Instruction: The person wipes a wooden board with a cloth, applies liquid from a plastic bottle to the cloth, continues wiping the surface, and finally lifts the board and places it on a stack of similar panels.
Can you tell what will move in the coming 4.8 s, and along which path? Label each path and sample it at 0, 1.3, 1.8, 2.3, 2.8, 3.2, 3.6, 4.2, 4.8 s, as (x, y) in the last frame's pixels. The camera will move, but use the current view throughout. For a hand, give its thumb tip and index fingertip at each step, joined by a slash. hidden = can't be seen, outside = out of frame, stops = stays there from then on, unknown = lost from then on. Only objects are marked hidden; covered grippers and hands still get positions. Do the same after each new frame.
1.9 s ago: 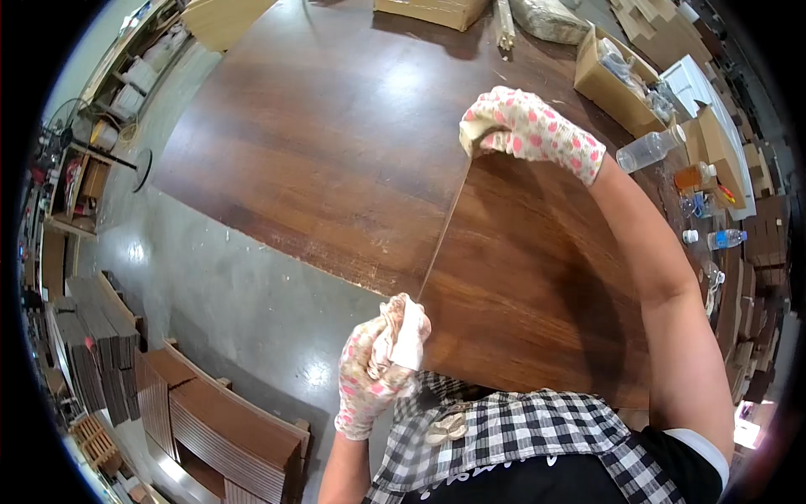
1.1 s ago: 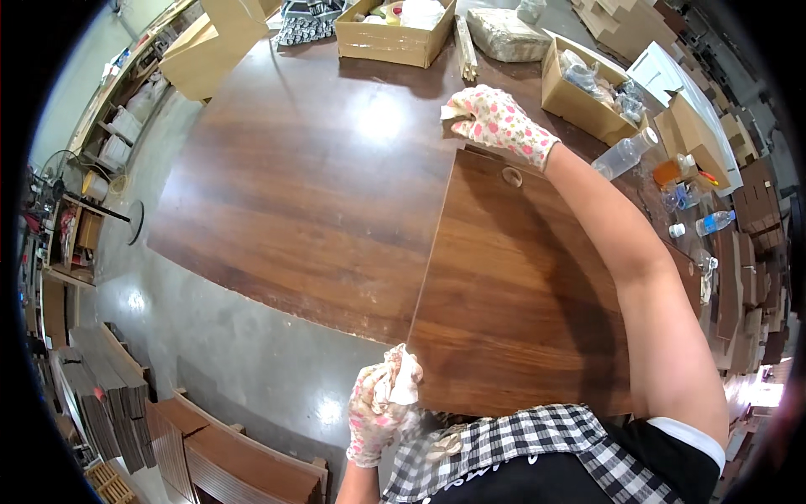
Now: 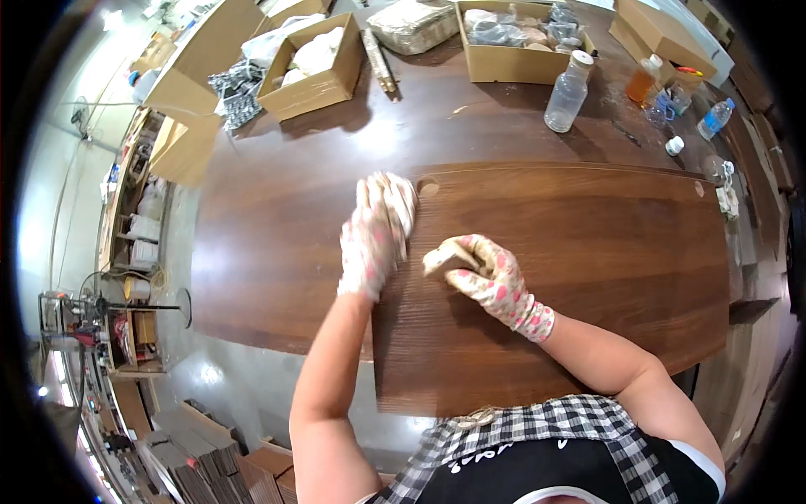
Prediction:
stained white cloth: (395, 208) (507, 320) (535, 326) (538, 325) (535, 327) (536, 329) (530, 328) (528, 338) (527, 325)
small sanding block: (447, 260) (529, 164) (408, 168) (389, 163) (480, 153) (600, 162) (471, 156) (395, 162) (575, 155)
left hand: (390, 210)/(375, 179) (490, 311)/(497, 277) (539, 311)/(549, 280) (546, 306)/(548, 282) (540, 312)/(551, 282) (543, 317)/(548, 285) (537, 316)/(544, 285) (535, 315)/(541, 287) (518, 309)/(537, 276)
right hand: (449, 274)/(445, 249) (528, 177)/(533, 149) (410, 180)/(407, 161) (389, 175)/(388, 156) (477, 160)/(479, 153) (593, 162)/(598, 161) (469, 171)/(472, 157) (396, 174)/(407, 163) (588, 165)/(586, 157)

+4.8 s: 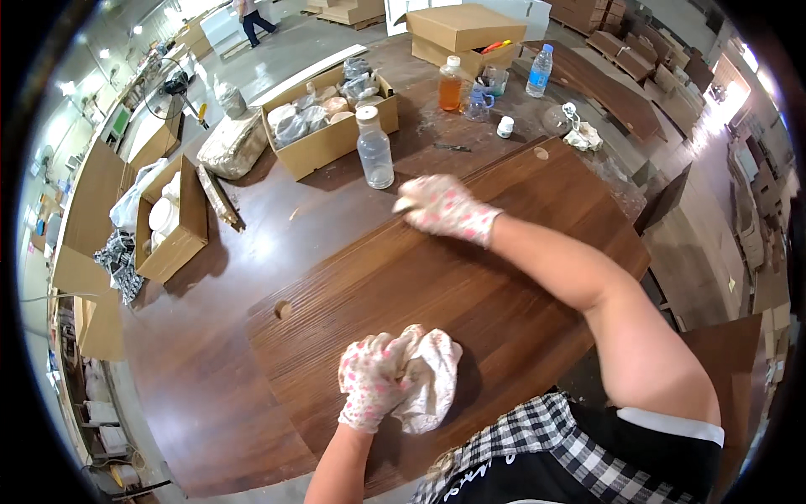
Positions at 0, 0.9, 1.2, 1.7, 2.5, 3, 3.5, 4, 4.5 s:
stained white cloth: (428, 378) (560, 289) (561, 287) (554, 275) (529, 169) (539, 165) (377, 243) (223, 328) (414, 252)
small sanding block: (404, 203) (541, 131) (543, 131) (580, 132) (590, 131) stops
left hand: (413, 369)/(413, 335) (545, 284)/(546, 254) (548, 281)/(545, 257) (543, 266)/(537, 244) (522, 155)/(514, 148) (531, 151)/(521, 146) (347, 238)/(338, 240) (211, 342)/(198, 342) (425, 268)/(398, 247)
right hand: (419, 206)/(416, 199) (540, 139)/(537, 134) (550, 136)/(546, 131) (584, 137)/(586, 128) (566, 209)/(563, 176) (568, 210)/(565, 181) (579, 197)/(580, 166) (584, 184)/(584, 163) (584, 177)/(583, 159)

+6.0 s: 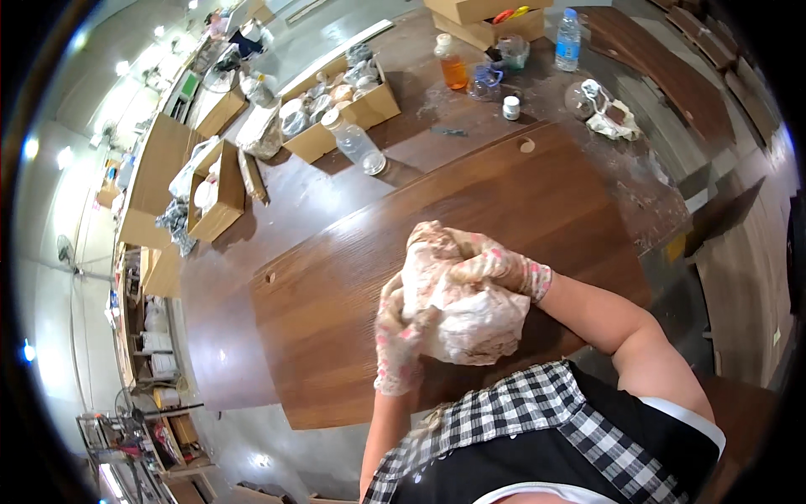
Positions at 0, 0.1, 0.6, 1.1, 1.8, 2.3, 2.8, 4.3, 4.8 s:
stained white cloth: (460, 302) (448, 306) (428, 299) (459, 315) (444, 283) (430, 260) (520, 238) (492, 292) (470, 251)
clear plastic bottle with white cap: (355, 142) (355, 142) (355, 142) (355, 142) (335, 147) (379, 284) (385, 321) (400, 304) (377, 294)
left hand: (434, 307)/(415, 278) (411, 306)/(398, 287) (345, 298)/(316, 276) (442, 307)/(448, 279) (343, 145)/(329, 137) (383, 323)/(406, 232) (383, 363)/(409, 288) (383, 310)/(393, 283) (392, 316)/(348, 282)
right hand: (454, 272)/(417, 246) (434, 270)/(418, 238) (433, 265)/(445, 251) (453, 282)/(445, 252) (450, 237)/(454, 211) (439, 307)/(446, 274) (506, 238)/(509, 217) (495, 263)/(477, 268) (480, 218)/(462, 223)

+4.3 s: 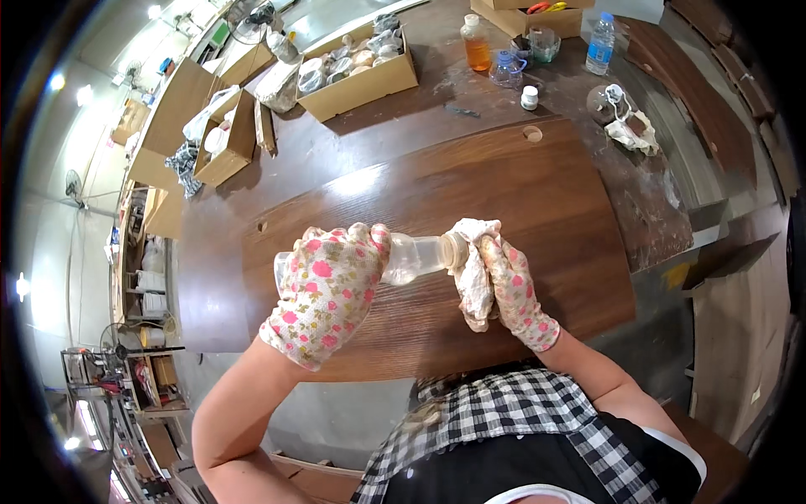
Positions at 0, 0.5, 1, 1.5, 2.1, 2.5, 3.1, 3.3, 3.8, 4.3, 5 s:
stained white cloth: (474, 271) (458, 225) (383, 168) (333, 174) (342, 177) (329, 169) (367, 187) (341, 198) (281, 195) (296, 187) (271, 193)
clear plastic bottle with white cap: (375, 262) (339, 256) (243, 262) (239, 263) (229, 268) (226, 267) (201, 285) (205, 279) (211, 276) stops
left hand: (358, 266)/(372, 241) (370, 276)/(333, 235) (290, 272)/(265, 256) (289, 273)/(267, 258) (277, 269)/(253, 258) (275, 265)/(251, 256) (236, 275)/(217, 281) (240, 272)/(220, 280) (252, 265)/(230, 275) stops
right hand: (481, 242)/(463, 244) (473, 193)/(456, 196) (351, 195)/(353, 190) (315, 205)/(309, 201) (323, 207)/(314, 206) (309, 202)/(305, 205) (339, 219)/(333, 216) (315, 235)/(310, 231) (265, 227)/(260, 227) (279, 217)/(274, 216) (259, 223)/(253, 225)

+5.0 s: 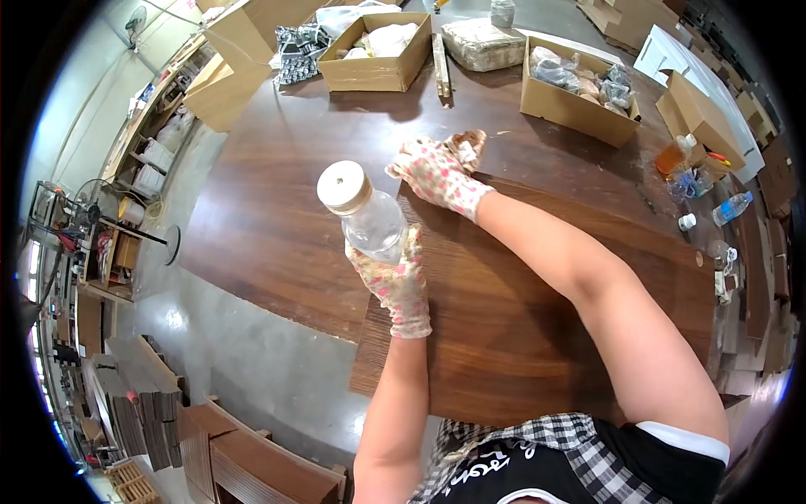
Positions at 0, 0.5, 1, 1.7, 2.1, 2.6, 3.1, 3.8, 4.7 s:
stained white cloth: (451, 152) (455, 166) (442, 252) (529, 262) (561, 344) (577, 320) (468, 241) (479, 224) (463, 171)
clear plastic bottle with white cap: (369, 217) (485, 236) (537, 310) (485, 381) (491, 405) (507, 370) (557, 365) (565, 373) (565, 381)
left hand: (418, 230)/(358, 221) (495, 266)/(428, 225) (540, 357)/(484, 301) (511, 419)/(455, 388) (473, 434)/(455, 416) (504, 404)/(468, 388) (559, 400)/(515, 363) (561, 405)/(521, 371) (562, 408)/(525, 377)
right hand: (408, 175)/(397, 173) (434, 204)/(424, 199) (417, 291)/(409, 290) (514, 259)/(502, 258) (557, 325)/(535, 320) (579, 285)/(556, 285) (433, 268)/(418, 266) (439, 250)/(422, 245) (428, 187)/(417, 181)

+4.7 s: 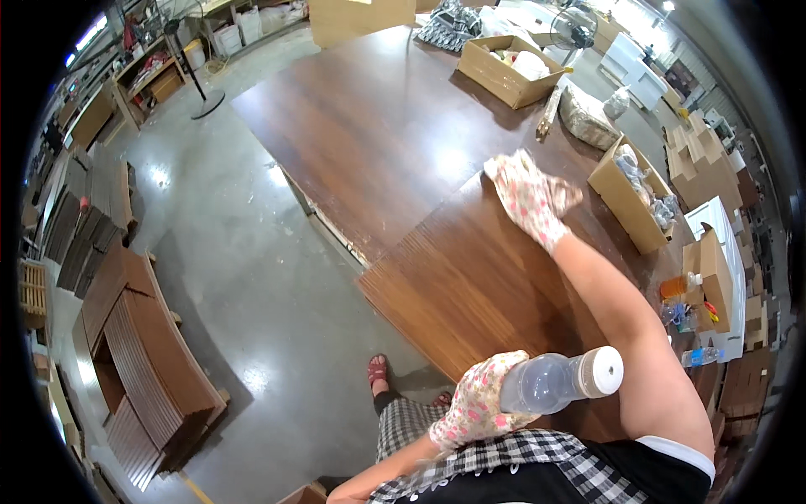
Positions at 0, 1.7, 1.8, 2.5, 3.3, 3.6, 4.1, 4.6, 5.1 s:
stained white cloth: (539, 186) (502, 225) (502, 222) (480, 217) (473, 219) (460, 295) (499, 303) (524, 358) (529, 363)
clear plastic bottle with white cap: (554, 381) (566, 379) (565, 378) (569, 375) (558, 372) (551, 378) (469, 387) (448, 398) (451, 369)
left hand: (536, 409)/(524, 360) (543, 411)/(529, 354) (543, 411)/(529, 354) (549, 410)/(534, 354) (539, 412)/(529, 353) (535, 418)/(527, 355) (469, 442)/(449, 382) (434, 439)/(405, 399) (431, 407)/(406, 372)
right hand: (506, 180)/(499, 171) (452, 216)/(438, 210) (453, 214)/(439, 208) (447, 226)/(432, 227) (440, 232)/(425, 228) (409, 306)/(386, 298) (460, 326)/(455, 310) (533, 344)/(516, 338) (551, 331)/(532, 325)

